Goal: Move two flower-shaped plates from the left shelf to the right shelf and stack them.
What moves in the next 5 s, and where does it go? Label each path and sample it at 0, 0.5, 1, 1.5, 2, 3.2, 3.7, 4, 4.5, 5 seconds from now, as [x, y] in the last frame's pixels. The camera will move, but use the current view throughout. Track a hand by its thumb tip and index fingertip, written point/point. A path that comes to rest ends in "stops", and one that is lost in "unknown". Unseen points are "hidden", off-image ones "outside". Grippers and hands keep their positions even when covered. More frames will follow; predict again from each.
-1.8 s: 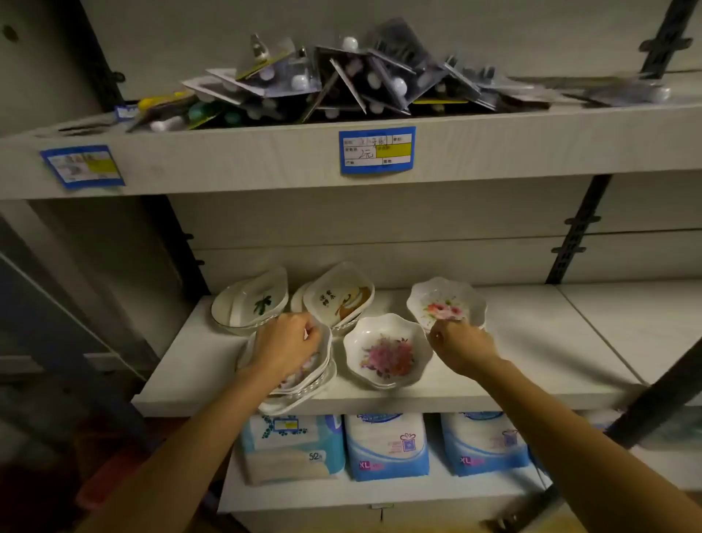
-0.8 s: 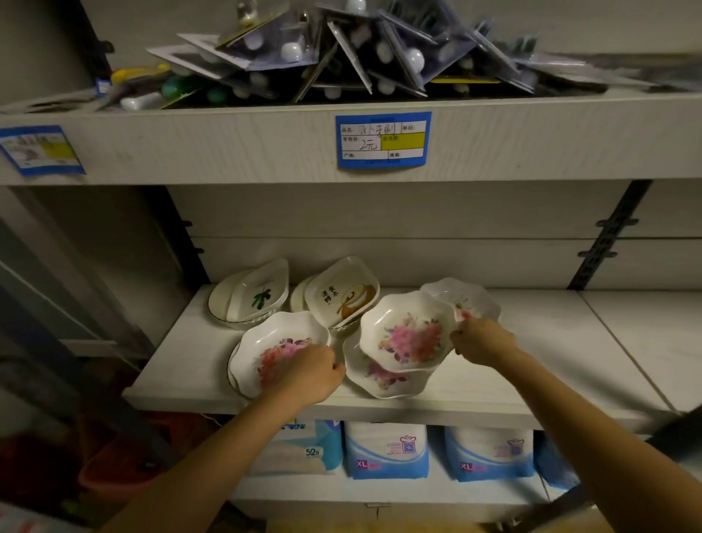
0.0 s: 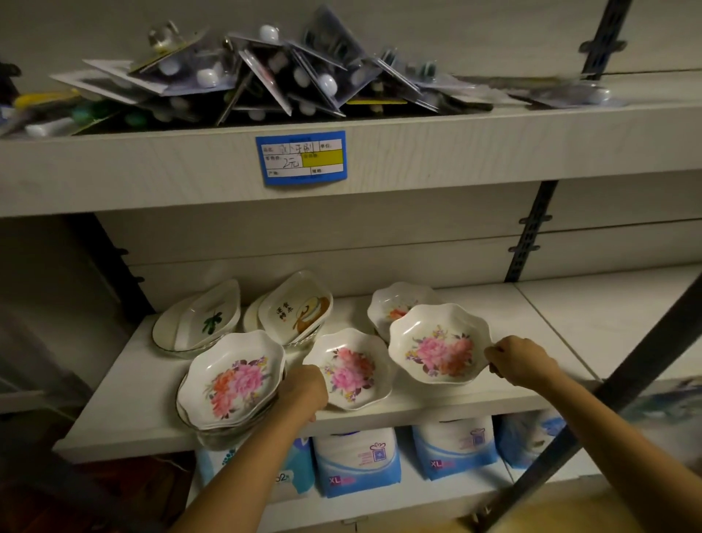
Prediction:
flower-shaped plate with pink peonies: [440, 344] [447, 348] [571, 382] outside outside outside outside [670, 280] [617, 287] [618, 290]
flower-shaped plate with pink peonies: [349, 368] [358, 362] [470, 366] outside outside outside outside outside stops
left hand: [312, 394]/[312, 407] [323, 369]/[320, 385] [395, 351]/[394, 375] [582, 388]/[570, 415] outside [635, 308]/[649, 321] [623, 296]/[634, 313] [628, 301]/[626, 313] [631, 307]/[632, 315] [666, 311]/[662, 320]
right hand: [489, 353]/[490, 373] [496, 362]/[496, 383] [636, 407]/[635, 439] outside outside outside outside outside [674, 280]/[666, 294] outside/[699, 278]

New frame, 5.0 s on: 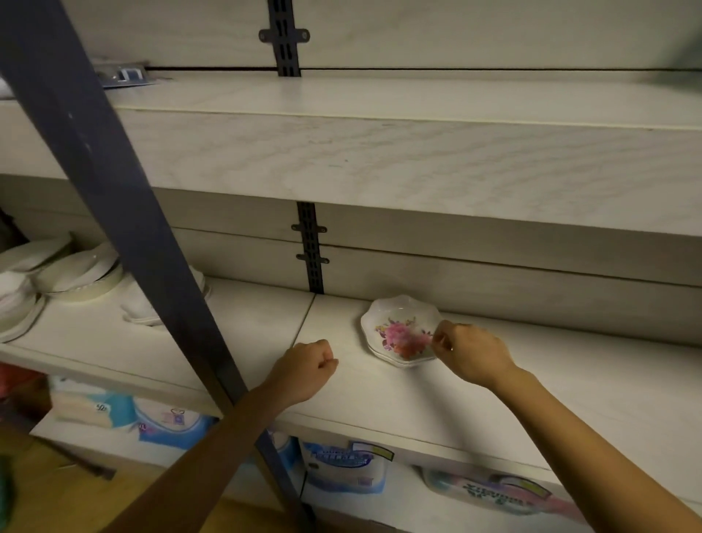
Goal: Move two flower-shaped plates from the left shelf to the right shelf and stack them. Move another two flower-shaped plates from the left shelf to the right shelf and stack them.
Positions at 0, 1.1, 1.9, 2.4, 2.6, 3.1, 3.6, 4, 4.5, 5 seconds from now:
flower-shaped plate with multicolored bouquet: [145, 299] [145, 299] [145, 299] [145, 299] [163, 295] [161, 292] [175, 298] [181, 308] [161, 319] [108, 389]
flower-shaped plate with pink peonies: hidden hidden hidden hidden hidden [107, 301] [131, 290] [149, 294] [110, 285] [75, 321]
left hand: [335, 357]/[330, 365] [31, 449]/[25, 460] [24, 324]/[28, 328] [66, 295]/[67, 302] [69, 293]/[69, 300] [84, 295]/[76, 304] [129, 296]/[106, 311] [129, 296]/[132, 302] [99, 286]/[86, 296] [74, 312]/[62, 326]
right hand: [431, 334]/[438, 335] [132, 448]/[142, 422] [139, 316]/[156, 311] [164, 289]/[191, 303] [171, 299]/[191, 307] [177, 292]/[190, 302] [201, 317]/[186, 331] [205, 333]/[188, 346] [179, 343]/[176, 360] [131, 431]/[100, 458]

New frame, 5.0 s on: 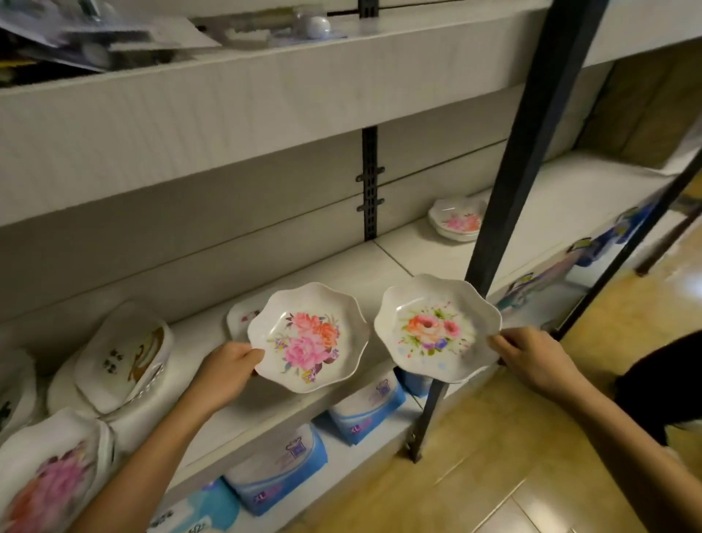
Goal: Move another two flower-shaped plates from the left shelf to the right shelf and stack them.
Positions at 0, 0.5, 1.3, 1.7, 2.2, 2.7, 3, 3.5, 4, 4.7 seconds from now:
flower-shaped plate with multicolored bouquet: [438, 327] [573, 336] [654, 281] [632, 234] [562, 202] [534, 200] [539, 198] [531, 199] [500, 205] [439, 225]
flower-shaped plate with pink peonies: [308, 337] [443, 356] [571, 292] [561, 247] [524, 217] [483, 204] [473, 202] [471, 208] [476, 205] hidden
left hand: [269, 348]/[267, 371] [400, 365]/[396, 387] [523, 306]/[537, 327] [523, 262]/[536, 280] [498, 239]/[516, 251] [468, 220]/[466, 238] [461, 216]/[456, 232] [460, 220]/[456, 238] [460, 213]/[455, 230] [478, 223]/[476, 234]
right hand: [483, 333]/[488, 360] [642, 347]/[649, 377] outside [688, 230]/[686, 245] [614, 187]/[621, 203] [580, 184]/[601, 191] [585, 182]/[602, 189] [580, 181]/[597, 189] [551, 184]/[565, 192] [495, 196]/[495, 208]

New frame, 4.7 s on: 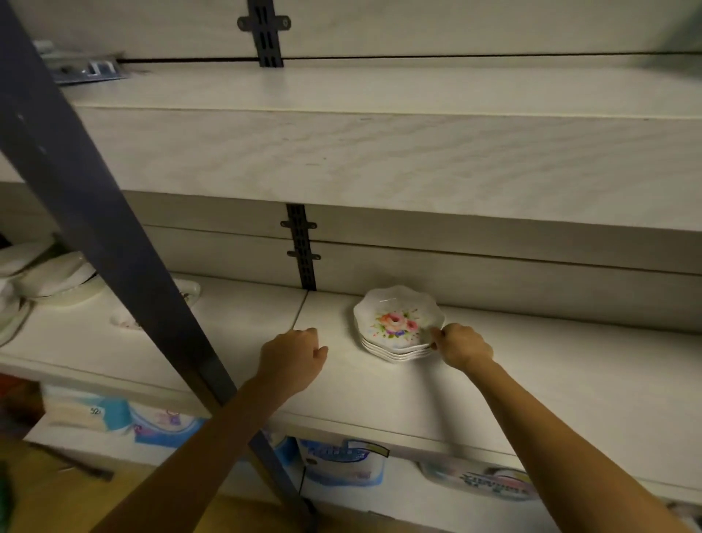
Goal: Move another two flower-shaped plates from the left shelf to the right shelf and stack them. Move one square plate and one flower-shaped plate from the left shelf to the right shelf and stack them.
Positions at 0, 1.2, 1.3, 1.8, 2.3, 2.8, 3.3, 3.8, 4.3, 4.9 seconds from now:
square plate with cartoon print: [181, 293] [181, 293] [181, 293] [181, 293] [181, 293] [181, 309] [157, 299] [95, 305] [90, 312] [100, 325]
left hand: [325, 337]/[313, 348] [157, 451]/[131, 479] [100, 462]/[72, 486] outside [11, 344]/[9, 349] [25, 316]/[10, 323] outside outside outside outside
right hand: [432, 324]/[442, 340] [241, 439]/[242, 420] [187, 453]/[194, 436] [47, 422]/[70, 402] [125, 332]/[141, 330] [159, 312]/[184, 317] [130, 313]/[145, 317] [54, 317]/[71, 319] [43, 328]/[61, 329] [41, 350]/[63, 350]

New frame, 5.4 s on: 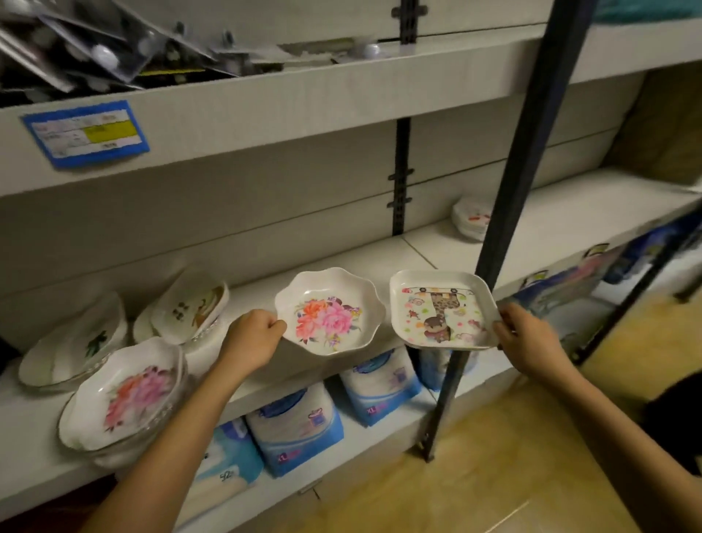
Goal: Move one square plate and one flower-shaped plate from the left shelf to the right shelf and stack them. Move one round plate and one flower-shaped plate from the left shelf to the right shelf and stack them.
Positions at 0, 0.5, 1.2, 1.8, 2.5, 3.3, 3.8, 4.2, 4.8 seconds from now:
square plate with cartoon print: [444, 310] [602, 293] [668, 244] [598, 198] [567, 187] [539, 209] stops
flower-shaped plate with pink peonies: [329, 311] [465, 310] [567, 259] [516, 217] [480, 209] stops
left hand: [277, 323]/[272, 338] [428, 310]/[426, 324] [537, 250]/[544, 262] [496, 216]/[507, 225] [473, 204]/[465, 215] [502, 206]/[495, 215] [523, 222]/[512, 230] [543, 255]/[546, 265] [432, 371]/[417, 382]
right hand: [491, 317]/[491, 320] [648, 304]/[644, 308] outside/[701, 258] [630, 200]/[625, 206] [593, 183]/[592, 188] [565, 203]/[561, 204] [566, 196]/[556, 193] [564, 216]/[547, 217] [498, 293]/[476, 292]

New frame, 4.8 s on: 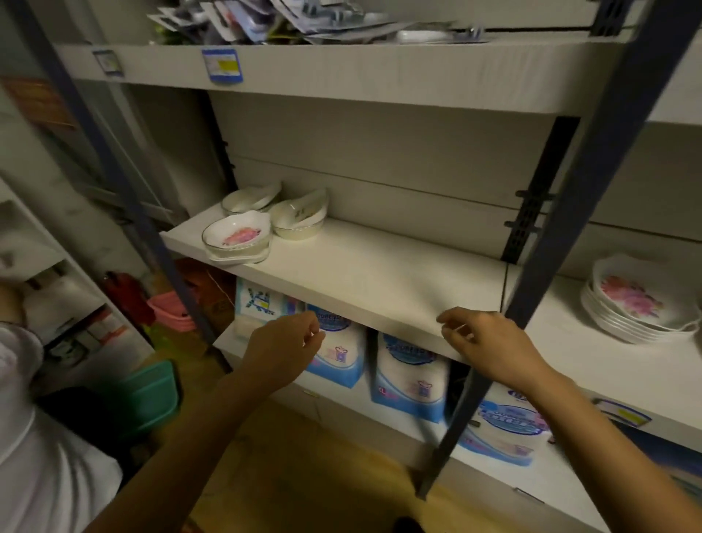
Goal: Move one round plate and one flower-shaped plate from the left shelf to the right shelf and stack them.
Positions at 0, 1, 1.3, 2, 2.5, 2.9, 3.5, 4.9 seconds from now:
flower-shaped plate with pink peonies: [237, 232] [237, 232] [237, 232] [279, 224] [295, 242] [303, 250] [410, 347] outside
round cream plate with dark rim: hidden hidden hidden [233, 232] [231, 231] [249, 218] [338, 279] [643, 367]
left hand: [324, 323]/[315, 325] [193, 228]/[184, 235] [188, 221]/[176, 227] [210, 222]/[205, 239] [207, 226]/[198, 231] [221, 213]/[211, 221] [307, 258]/[289, 265] [585, 332]/[574, 349]
right hand: [440, 325]/[433, 314] [273, 225]/[281, 233] [252, 215]/[271, 231] [301, 221]/[302, 238] [318, 248]/[316, 264] [329, 268]/[313, 282] [452, 397]/[422, 418] outside

